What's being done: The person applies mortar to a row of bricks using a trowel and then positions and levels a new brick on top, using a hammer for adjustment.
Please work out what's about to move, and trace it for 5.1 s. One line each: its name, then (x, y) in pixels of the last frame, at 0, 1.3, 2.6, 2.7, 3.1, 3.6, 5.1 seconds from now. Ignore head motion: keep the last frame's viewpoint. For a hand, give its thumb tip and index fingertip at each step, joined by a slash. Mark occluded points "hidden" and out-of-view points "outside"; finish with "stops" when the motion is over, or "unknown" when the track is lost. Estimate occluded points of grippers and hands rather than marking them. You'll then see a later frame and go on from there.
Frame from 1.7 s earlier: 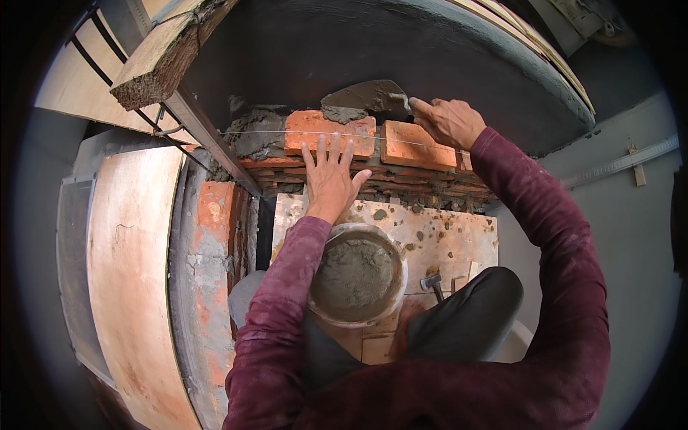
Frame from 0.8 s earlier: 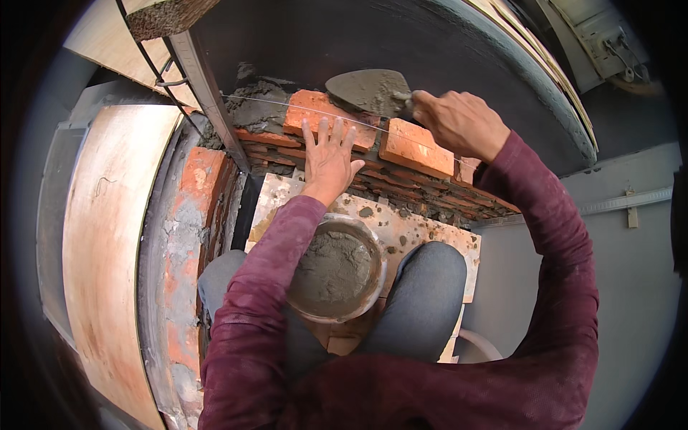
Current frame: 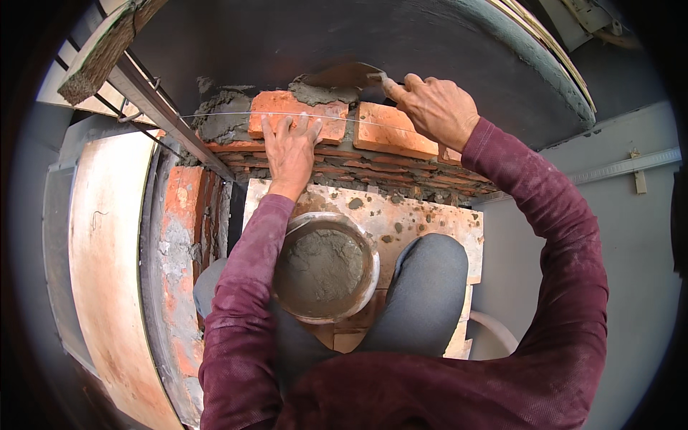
pointed metal trowel with pale handle: (357, 75) (375, 83) (386, 80) (360, 69) (355, 82) (327, 78) (328, 172)
left hand: (313, 137)/(316, 122) (310, 139)/(314, 123) (293, 135)/(292, 114) (295, 133)/(295, 112) (294, 131)/(297, 111) (294, 128)/(299, 109) (287, 128)/(298, 105)
right hand: (408, 99)/(396, 78) (415, 113)/(413, 102) (427, 109)/(424, 96) (412, 101)/(404, 86) (403, 105)/(394, 91) (373, 95)/(372, 83) (341, 192)/(341, 175)

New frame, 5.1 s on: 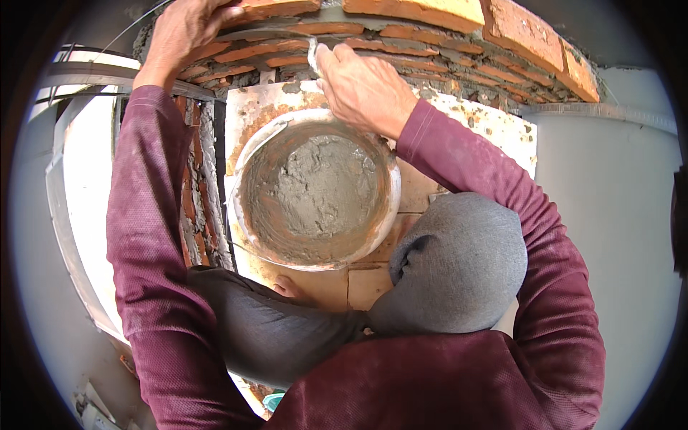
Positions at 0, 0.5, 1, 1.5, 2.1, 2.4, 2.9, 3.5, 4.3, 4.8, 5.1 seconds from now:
pointed metal trowel with pale handle: (313, 54) (407, 41) (316, 135) (351, 202) (425, 116) outside (486, 51) outside outside outside (440, 22)
white mortar bucket: (316, 189) (316, 189) (314, 191) (344, 191) (321, 191) stops
left hand: (236, 9)/outside (246, 10)/outside (252, 142)/(239, 152) (295, 153)/(293, 132) (247, 94)/(247, 100) (247, 21)/(301, 37) (279, 30)/(334, 17) (279, 19)/(343, 3) (275, 33)/(345, 3) (260, 43)/(319, 14) (250, 48)/(297, 33)
right hand: (336, 79)/(335, 57) (446, 117)/(448, 87) (365, 153)/(380, 142) (385, 221)/(396, 207) (512, 164)/(493, 156) outside (574, 96)/(558, 112) (456, 24)/(468, 34) (421, 13)/(417, 36) (437, 19)/(451, 34) (482, 48)/(492, 56)

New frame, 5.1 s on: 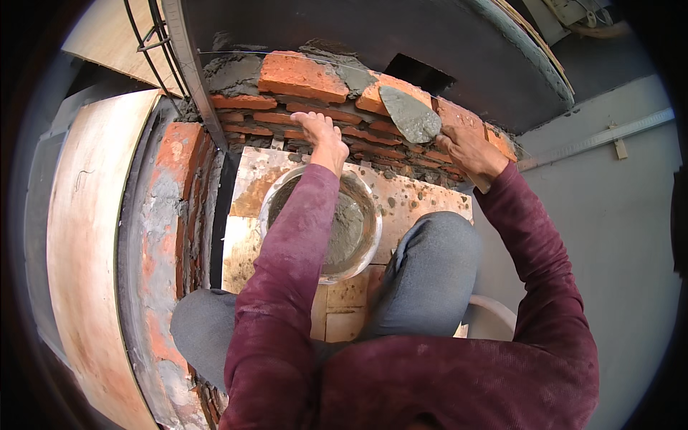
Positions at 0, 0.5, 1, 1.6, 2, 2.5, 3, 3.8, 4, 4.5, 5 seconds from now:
pointed metal trowel with pale handle: (415, 117) (408, 147) (337, 230) (373, 238) (396, 179) (377, 140) (417, 138) (418, 153) (426, 187) (388, 241) (352, 267)
white mortar bucket: (327, 224) (327, 224) (319, 225) (340, 228) (326, 228) (326, 228) (326, 228) (321, 234) (332, 230) (368, 230) (374, 242)
left hand: (293, 112)/(316, 113) (298, 99)/(301, 108) (286, 192)/(284, 165) (301, 204)/(299, 179) (216, 182)/(214, 180) (246, 163)/(237, 158) (237, 204)/(226, 190) (264, 212)/(252, 209) (285, 209)/(281, 198) (348, 195)/(348, 178) (356, 212)/(358, 192)
right hand: (436, 131)/(442, 137) (450, 173)/(452, 157) (368, 230)/(372, 218) (423, 241)/(406, 233) (437, 171)/(433, 179) (390, 162)/(397, 153) (429, 175)/(431, 165) (433, 188)/(435, 182) (461, 220)/(463, 211) (410, 269)/(412, 263) (380, 286)/(383, 281)

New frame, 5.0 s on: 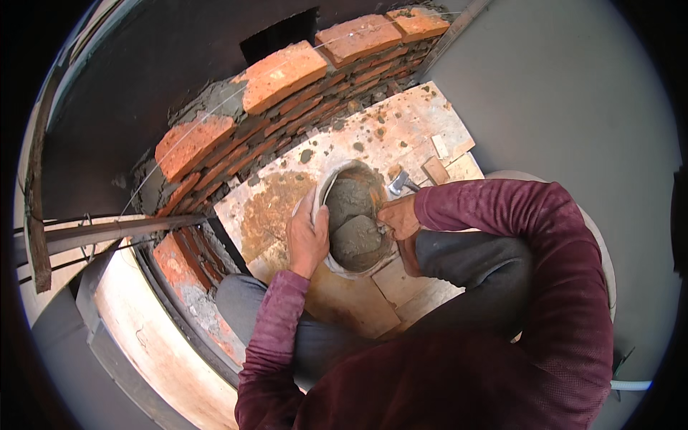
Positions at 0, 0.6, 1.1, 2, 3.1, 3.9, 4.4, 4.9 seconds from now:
pointed metal trowel with pale handle: (360, 235) (394, 149) (368, 63) (355, 59) (390, 111) (313, 225) (333, 236) (389, 85)
white mortar bucket: (355, 217) (311, 224) stops
left hand: (322, 207)/(313, 186) (260, 204)/(241, 194) (292, 76)/(267, 56) (307, 6)/(311, 32) (309, 14)/(325, 50) outside/(330, 31) outside/(338, 29) (299, 8)/(313, 33)
right hand: (393, 236)/(394, 227) (426, 165)/(433, 173) (372, 84)/(378, 95) (366, 110)/(368, 89) (434, 122)/(434, 111) (344, 240)/(342, 233) (361, 224)/(365, 215) (431, 109)/(426, 107)

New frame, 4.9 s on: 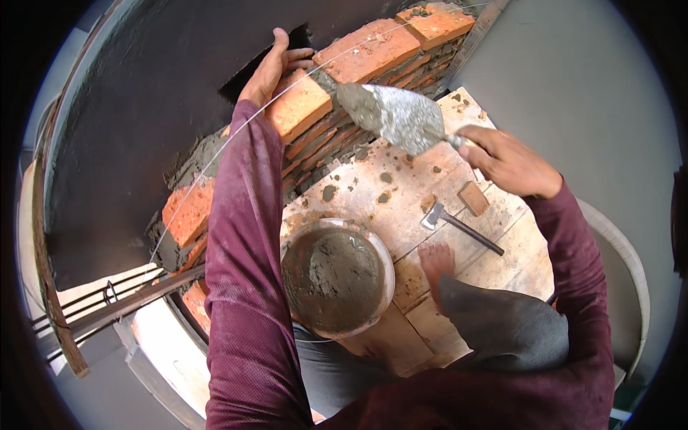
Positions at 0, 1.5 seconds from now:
pointed metal trowel with pale handle: (406, 118) (378, 102)
right hand: (462, 150)/(456, 142) (430, 128)/(435, 124)

